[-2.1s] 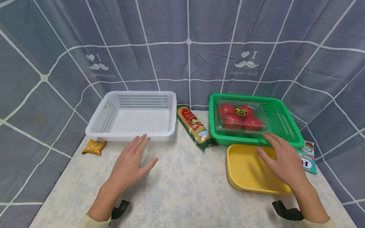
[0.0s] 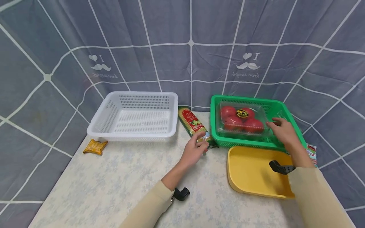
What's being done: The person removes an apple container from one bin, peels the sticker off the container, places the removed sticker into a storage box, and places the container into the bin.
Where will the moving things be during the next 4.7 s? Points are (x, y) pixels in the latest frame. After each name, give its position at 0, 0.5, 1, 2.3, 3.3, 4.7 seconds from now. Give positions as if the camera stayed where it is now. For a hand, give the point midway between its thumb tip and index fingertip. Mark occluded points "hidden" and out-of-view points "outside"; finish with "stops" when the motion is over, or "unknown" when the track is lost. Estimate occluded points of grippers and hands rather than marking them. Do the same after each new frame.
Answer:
clear plastic container of red fruit: (243, 120) (243, 120) (243, 118) (250, 111) (237, 120) (210, 143)
round black and yellow sticker: (242, 113) (242, 113) (242, 113) (250, 104) (238, 113) (209, 136)
left hand: (205, 137) (214, 131) (216, 129) (216, 129) (198, 125) (178, 146)
right hand: (269, 119) (266, 123) (263, 126) (276, 114) (264, 123) (243, 149)

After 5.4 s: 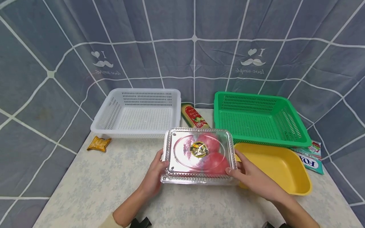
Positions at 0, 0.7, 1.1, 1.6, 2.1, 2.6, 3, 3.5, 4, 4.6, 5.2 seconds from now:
clear plastic container of red fruit: (199, 156) (193, 166) stops
round black and yellow sticker: (199, 149) (193, 160) (192, 162) (193, 161) (192, 161) (192, 161) (192, 162) (192, 162) (192, 162) (193, 162) (198, 157)
left hand: (168, 154) (167, 163) stops
right hand: (228, 157) (220, 169) (218, 169) (204, 157) (189, 158) (189, 157) (189, 159) (190, 156) (190, 157) (191, 158) (198, 153)

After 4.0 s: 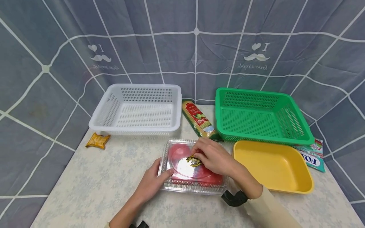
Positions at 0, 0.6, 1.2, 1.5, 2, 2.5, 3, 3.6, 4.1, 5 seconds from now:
round black and yellow sticker: (194, 161) (194, 161) (200, 156) (202, 155) (209, 154) (222, 150) (236, 151) (245, 158) (249, 163) (253, 165)
right hand: (191, 155) (193, 156) (200, 152) (201, 150) (207, 148) (219, 145) (233, 146) (241, 153) (245, 157) (249, 161)

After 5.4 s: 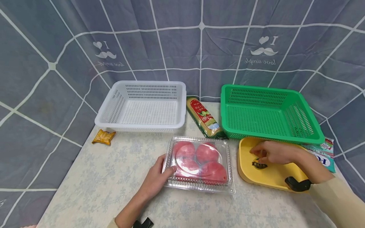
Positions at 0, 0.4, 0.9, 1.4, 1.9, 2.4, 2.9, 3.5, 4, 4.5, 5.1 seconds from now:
left hand: (171, 159) (171, 159) (170, 158) (169, 159) (169, 159) (170, 159) (169, 159) (168, 158) (166, 157) (166, 156) (164, 151)
right hand: (252, 158) (250, 156) (248, 154) (243, 149) (235, 150) (228, 156) (224, 158) (223, 163) (224, 162) stops

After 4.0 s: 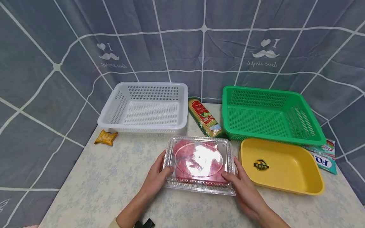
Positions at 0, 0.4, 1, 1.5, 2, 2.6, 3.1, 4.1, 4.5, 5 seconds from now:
clear plastic container of red fruit: (199, 164) (201, 163) (202, 162) (204, 163) (204, 163) (206, 160) (204, 150) (182, 119) (174, 111) (166, 102)
left hand: (168, 158) (168, 157) (167, 151) (152, 133) (151, 127) stops
right hand: (226, 163) (227, 164) (229, 163) (230, 163) (232, 164) (235, 160) (234, 152) (211, 122) (200, 113) (189, 103)

